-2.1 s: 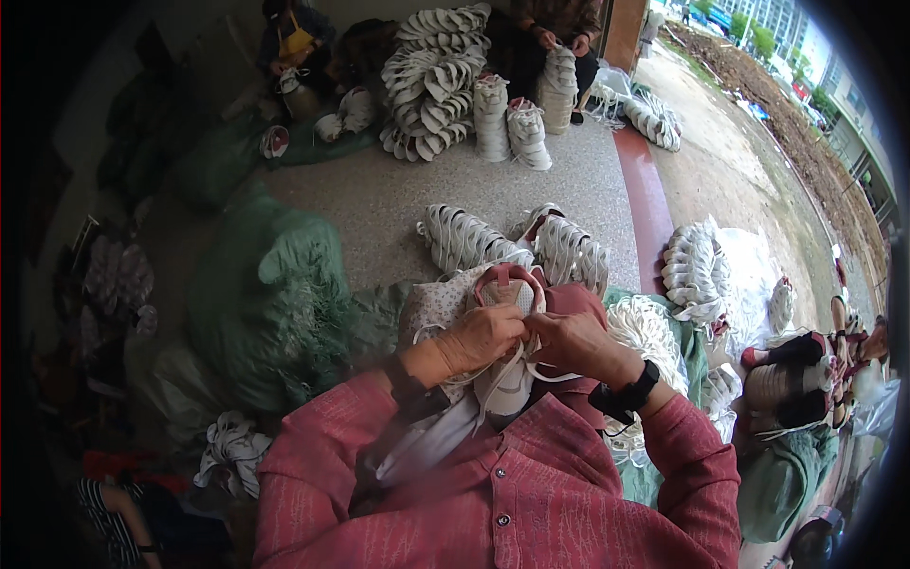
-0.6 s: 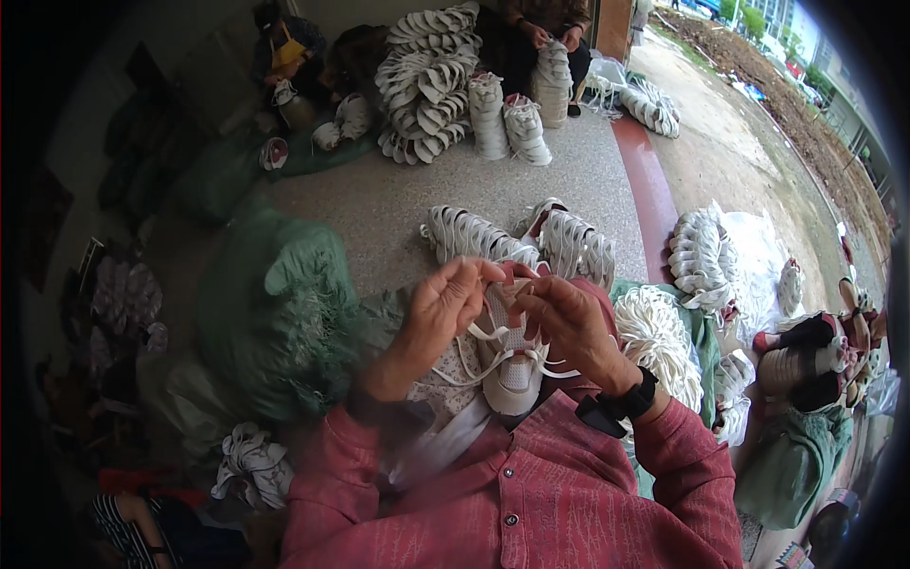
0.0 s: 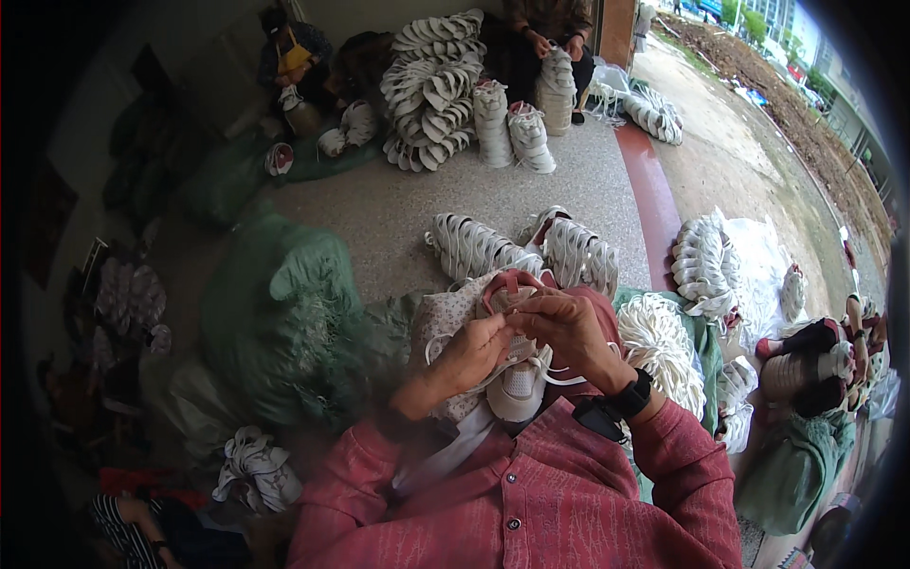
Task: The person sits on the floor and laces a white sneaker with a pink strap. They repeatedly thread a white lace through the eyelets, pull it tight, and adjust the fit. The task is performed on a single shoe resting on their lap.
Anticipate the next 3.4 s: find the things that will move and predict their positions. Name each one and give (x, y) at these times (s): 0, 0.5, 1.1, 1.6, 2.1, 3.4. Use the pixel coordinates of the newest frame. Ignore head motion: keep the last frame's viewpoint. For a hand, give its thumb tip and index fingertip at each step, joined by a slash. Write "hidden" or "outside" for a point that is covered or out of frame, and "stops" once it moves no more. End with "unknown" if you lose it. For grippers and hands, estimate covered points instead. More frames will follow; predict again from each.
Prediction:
white shoelace: (520, 363) (522, 362) (548, 324) (664, 211) (669, 182) (538, 320)
left hand: (513, 328)/(525, 326) (507, 336)/(517, 324) (530, 431)/(536, 403) (534, 426)/(534, 406) (555, 338)/(550, 321) (541, 288)/(537, 310)
right hand: (520, 322)/(512, 317) (519, 323)/(520, 319) (637, 188)/(632, 194) (767, 17)/(758, 7) unknown

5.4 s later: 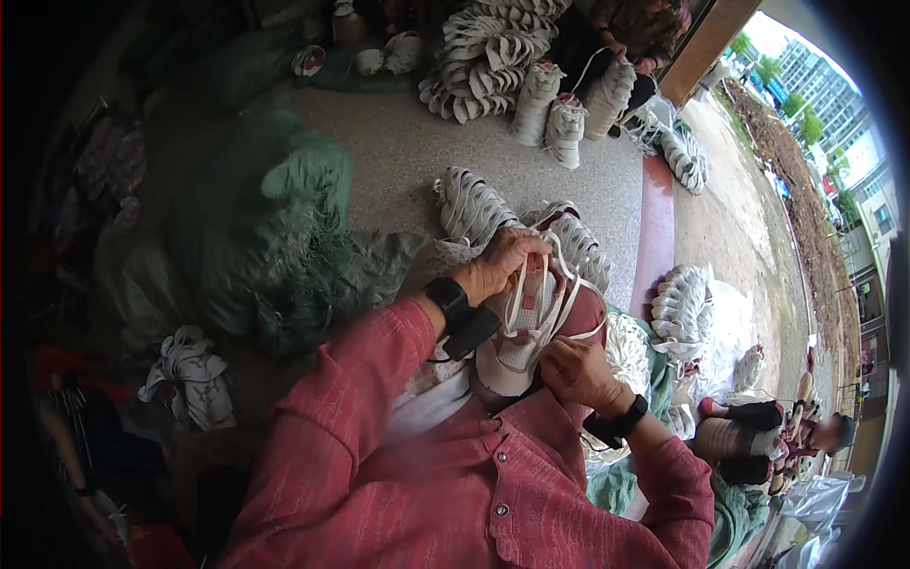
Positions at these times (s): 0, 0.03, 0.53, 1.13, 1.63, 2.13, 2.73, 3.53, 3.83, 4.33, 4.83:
white shoelace: (547, 302) (548, 301) (537, 302) (527, 299) (523, 305) (519, 296) (512, 309) (515, 307) (514, 308) (533, 300) (526, 301)
left hand: (547, 250)/(549, 260) (547, 247)/(550, 258) (502, 319)/(503, 305) (505, 341)/(505, 333) (495, 342)/(507, 338) (499, 338)/(509, 338) (493, 333)/(489, 331) (502, 343)/(506, 334) (500, 341)/(509, 336) (483, 377)/(505, 367) (497, 332)/(505, 326)
right hand: (545, 368)/(550, 360) (547, 367)/(552, 359) (543, 340)/(543, 330) (535, 339)/(542, 314) (538, 338)/(541, 317) (517, 302)/(521, 303) (510, 299)/(521, 299) (515, 291)/(523, 293) (507, 296)/(516, 294) (551, 269)/(550, 280) (542, 293)/(535, 304)

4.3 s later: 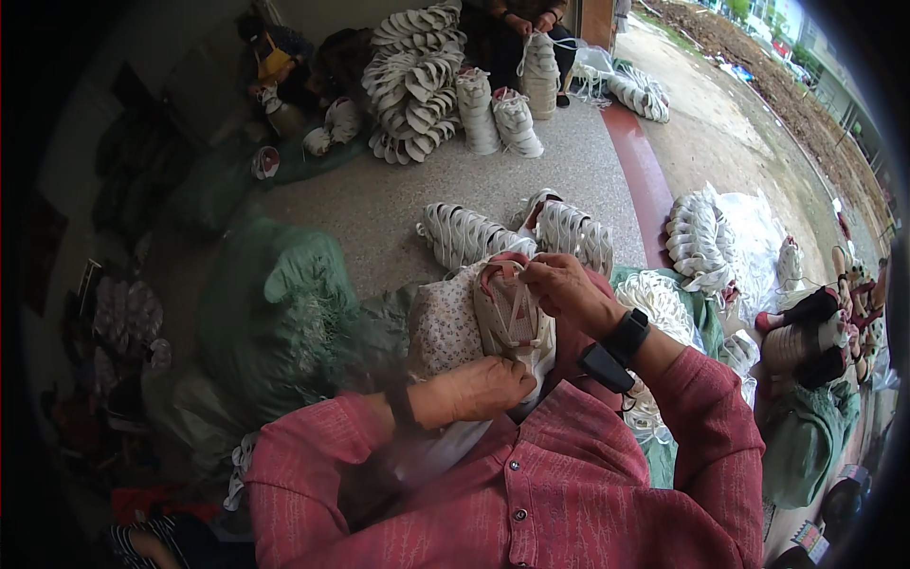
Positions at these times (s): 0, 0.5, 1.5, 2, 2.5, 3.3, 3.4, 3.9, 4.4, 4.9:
white shoelace: (516, 306) (513, 309) (511, 314) (510, 310) (504, 318) (509, 317) (509, 317) (507, 321) (516, 305) (552, 143)
left hand: (505, 392)/(522, 376) (499, 347)/(503, 339) (496, 348)/(501, 339) (509, 363)/(505, 352) (513, 372)/(499, 365) (500, 344)/(503, 333) (503, 346)/(502, 332) (507, 379)/(522, 364) (510, 392)/(513, 376) (522, 327)/(478, 259)
right hand: (521, 271)/(525, 282) (521, 296)/(523, 308) (508, 287)/(510, 302) (503, 292)/(507, 302) (505, 297)/(516, 294) (503, 295)/(513, 293) (503, 295)/(515, 294) (502, 293)/(515, 294) (506, 272)/(510, 255) outside

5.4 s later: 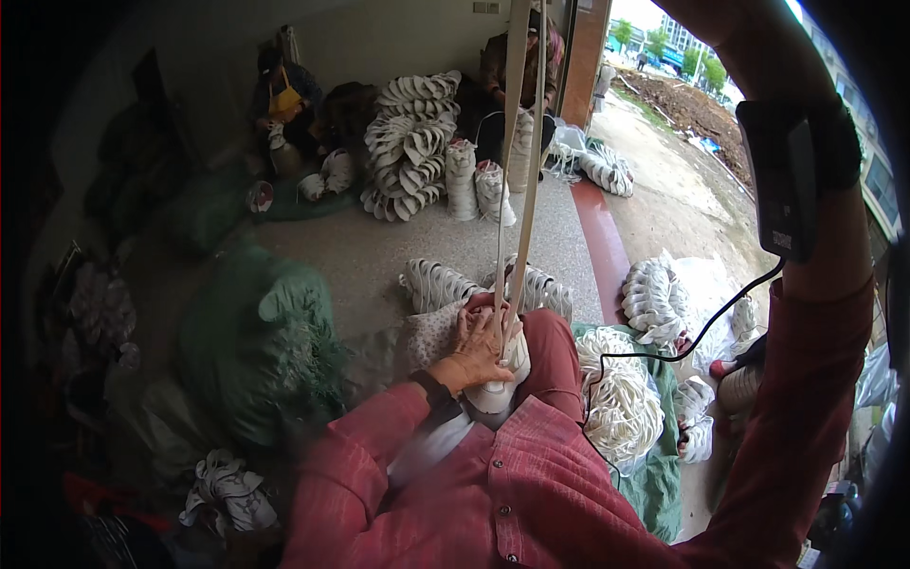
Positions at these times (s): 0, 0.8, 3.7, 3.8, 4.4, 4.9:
white shoelace: (520, 192) (549, 208) (528, 176) (517, 182) (592, 188) (512, 344)
left hand: (511, 379)/(518, 323) (490, 369)/(492, 333) (509, 382)/(506, 311) (507, 382)/(503, 313) (522, 330)/(522, 333) (423, 311)/(444, 335)

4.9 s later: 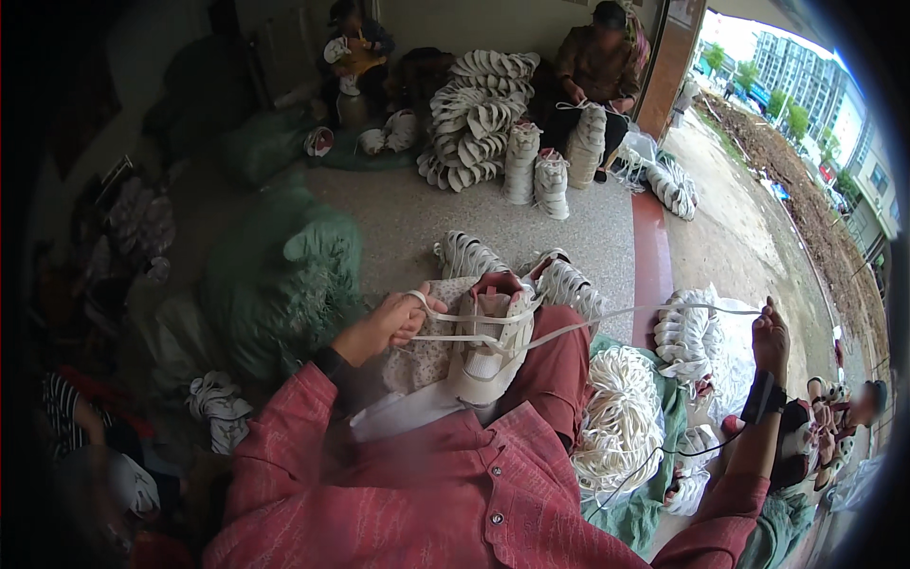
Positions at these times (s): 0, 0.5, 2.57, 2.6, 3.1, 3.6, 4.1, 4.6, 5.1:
white shoelace: (509, 339) (445, 338) (490, 356) (493, 355) (508, 361) (500, 363) (505, 367) (503, 364) (385, 312)
left hand: (422, 284)/(440, 313) (323, 283)/(323, 289) (402, 320)/(401, 309) (422, 318)/(423, 306) (500, 347)/(502, 336) (502, 353)/(503, 348) (501, 355)/(505, 348) (504, 352)/(503, 345) (227, 227)/(228, 228)
right hand: (774, 304)/(767, 294) (513, 285)/(524, 298) (657, 373)/(669, 366) (650, 361)/(663, 353) (523, 359)/(522, 360) (512, 360)/(511, 362) (521, 357)/(517, 338) (517, 357)/(517, 342) (508, 342)/(504, 335)

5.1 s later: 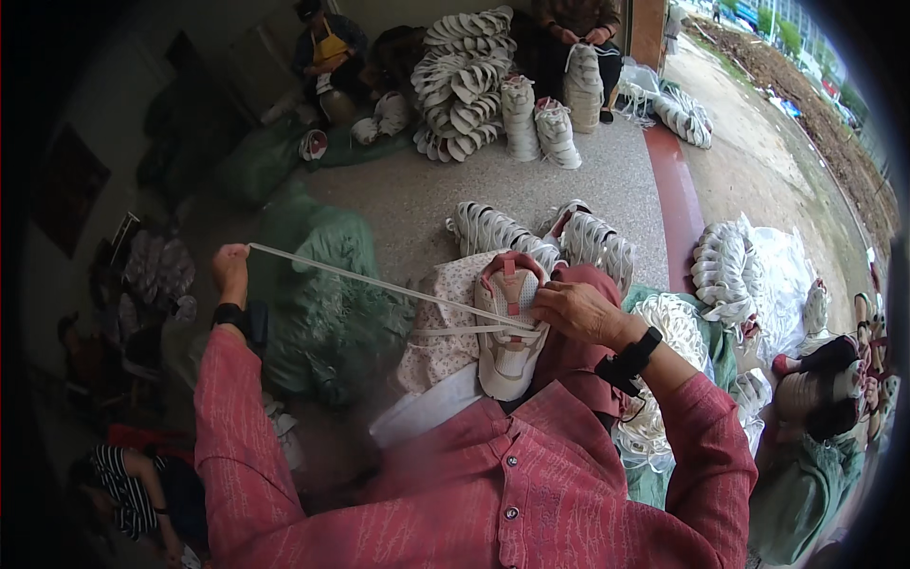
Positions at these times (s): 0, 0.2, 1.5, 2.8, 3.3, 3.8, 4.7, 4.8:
white shoelace: (419, 296) (473, 316) (468, 312) (504, 333) (507, 338) (505, 335) (531, 325) (544, 319)
left hand: (245, 246)/(245, 247) (349, 291)/(343, 284) (471, 320)/(488, 325) (489, 330)/(489, 332) (494, 334)/(488, 337) (493, 326)/(510, 296) (504, 340)/(500, 326) (513, 340)/(507, 327)
right hand: (540, 316)/(536, 309) (554, 312)/(550, 301) (507, 293)/(507, 297) (519, 350)/(516, 327) (509, 357)/(506, 333) (532, 320)/(524, 311) (542, 294)/(537, 287) (588, 259)/(585, 254)

